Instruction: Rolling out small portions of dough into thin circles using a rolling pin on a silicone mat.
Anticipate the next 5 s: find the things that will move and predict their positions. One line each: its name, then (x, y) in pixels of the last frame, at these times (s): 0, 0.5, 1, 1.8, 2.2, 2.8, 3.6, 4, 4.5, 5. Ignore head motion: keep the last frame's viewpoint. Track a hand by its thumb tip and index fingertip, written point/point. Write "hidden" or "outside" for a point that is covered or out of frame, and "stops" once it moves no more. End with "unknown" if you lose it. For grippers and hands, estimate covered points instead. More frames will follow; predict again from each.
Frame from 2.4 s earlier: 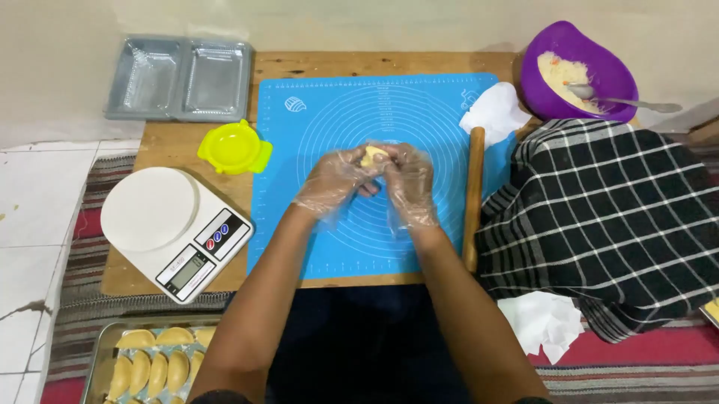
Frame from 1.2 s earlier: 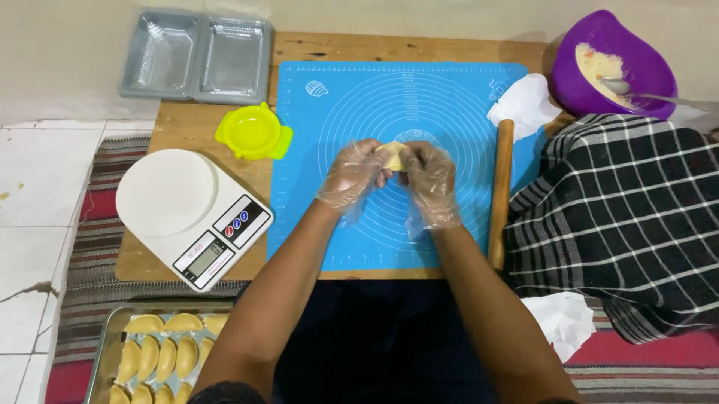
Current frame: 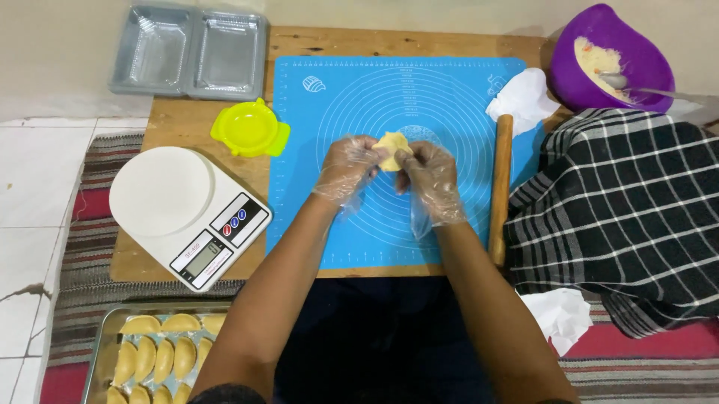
left hand: (388, 150)/(384, 150) (399, 166)/(392, 151) (395, 163)/(395, 140) (389, 147)/(388, 144) (395, 148)/(392, 136) (389, 150)/(387, 140) (400, 158)/(387, 128) (395, 160)/(391, 140) (396, 152)/(391, 147) (401, 164)/(395, 138)

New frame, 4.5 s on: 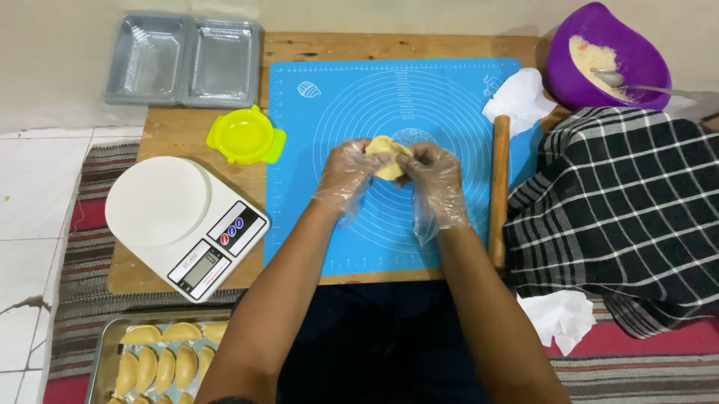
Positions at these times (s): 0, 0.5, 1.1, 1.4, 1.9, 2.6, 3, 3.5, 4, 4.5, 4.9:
left hand: (394, 155)/(389, 150) (400, 167)/(393, 141) (394, 153)/(390, 144) (393, 154)/(388, 147) (397, 163)/(383, 142) (386, 149)/(386, 140) (394, 159)/(385, 135) (395, 154)/(390, 140) (390, 157)/(383, 137) (391, 172)/(389, 141) (394, 159)/(384, 150)
right hand: (398, 156)/(403, 155) (404, 153)/(408, 152) (403, 151)/(402, 148) (404, 150)/(402, 154) (410, 147)/(406, 148) (393, 160)/(394, 155) (396, 153)/(395, 148) stops

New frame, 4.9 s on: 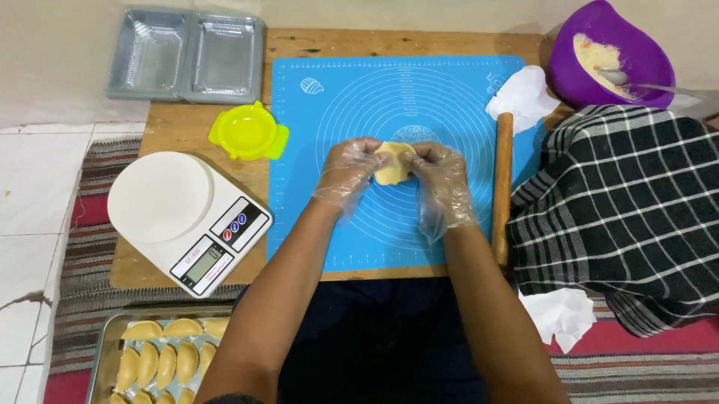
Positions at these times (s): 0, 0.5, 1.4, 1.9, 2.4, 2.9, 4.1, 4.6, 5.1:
left hand: (396, 156)/(386, 147) (397, 154)/(388, 129) (403, 166)/(393, 141) (396, 151)/(395, 146) (388, 146)/(391, 145) (400, 157)/(390, 141) (392, 155)/(381, 142) (393, 157)/(384, 143) (404, 170)/(398, 143)

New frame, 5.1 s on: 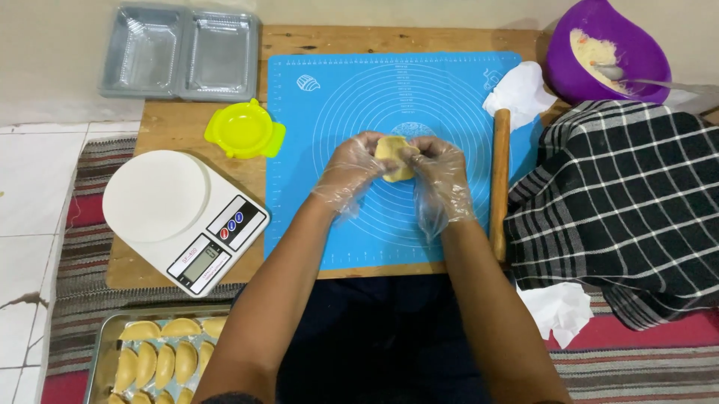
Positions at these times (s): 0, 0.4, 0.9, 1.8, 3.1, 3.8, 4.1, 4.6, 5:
left hand: (403, 167)/(396, 140) (400, 157)/(395, 149) (389, 148)/(390, 145) (393, 148)/(390, 144) (380, 135)/(382, 124) (393, 153)/(379, 137) (388, 144)/(386, 139) (387, 151)/(386, 138) (394, 151)/(387, 134)
right hand: (398, 150)/(403, 145) (395, 149)/(402, 144) (399, 145)/(398, 143) (386, 156)/(394, 141) (391, 159)/(399, 146) (388, 154)/(405, 132) (398, 155)/(404, 141) (395, 150)/(406, 124) (388, 160)/(395, 151)

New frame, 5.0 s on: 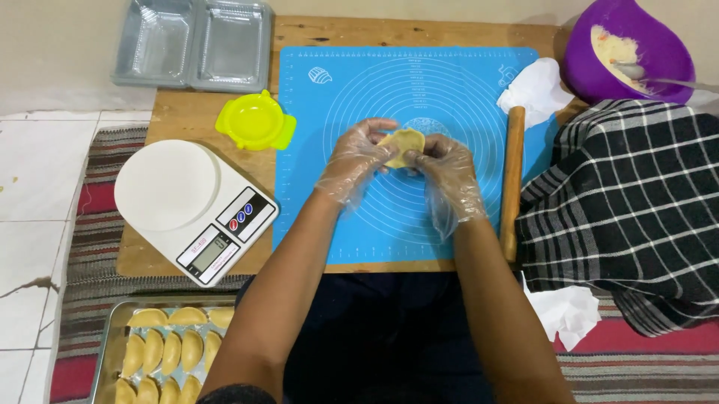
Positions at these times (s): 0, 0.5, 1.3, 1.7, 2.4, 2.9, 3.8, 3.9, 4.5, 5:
left hand: (404, 146)/(398, 128) (393, 143)/(397, 135) (402, 154)/(400, 134) (402, 145)/(395, 133) (398, 144)/(396, 128) (391, 141)/(394, 140) (397, 145)/(401, 137) (399, 159)/(402, 145) (398, 147)/(395, 146) (397, 141)/(389, 132)
right hand: (398, 155)/(405, 146) (405, 145)/(406, 139) (407, 141)/(413, 133) (400, 152)/(408, 142) (401, 162)/(407, 144) (411, 145)/(408, 146) (431, 133)/(426, 138) (433, 133)/(427, 138) (431, 136)/(425, 135) (418, 138)/(422, 123)

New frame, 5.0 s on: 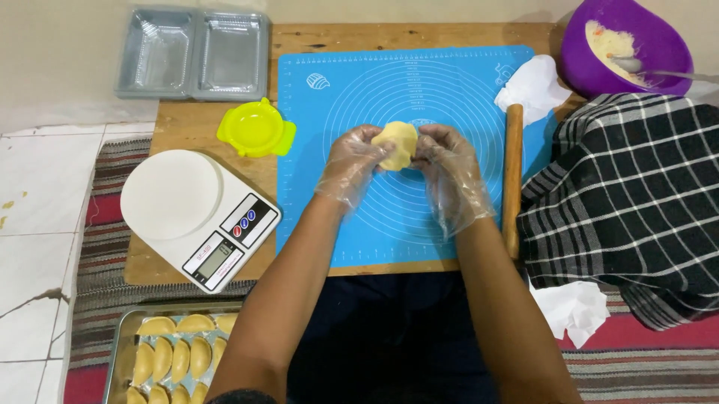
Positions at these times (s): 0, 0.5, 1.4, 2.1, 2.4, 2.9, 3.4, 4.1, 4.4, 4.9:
pale yellow piece of dough: (395, 146) (396, 147) (398, 154) (396, 154) (397, 162) (395, 165) (397, 163) (399, 155) stops
left hand: (395, 144)/(387, 135) (391, 140)/(388, 135) (398, 142)/(398, 137) (389, 136)/(397, 125) (396, 139)/(398, 134) (394, 142)/(396, 137) (396, 140)/(396, 133) (387, 132)/(391, 125) (389, 138)/(389, 129) (395, 149)/(390, 130)
right hand: (415, 140)/(419, 125) (410, 142)/(412, 139) (407, 153)/(408, 133) (407, 150)/(415, 125) (404, 150)/(408, 132) (393, 149)/(397, 136) (402, 155)/(398, 136) (408, 143)/(414, 131) (399, 159)/(407, 129) (398, 160)/(410, 133)

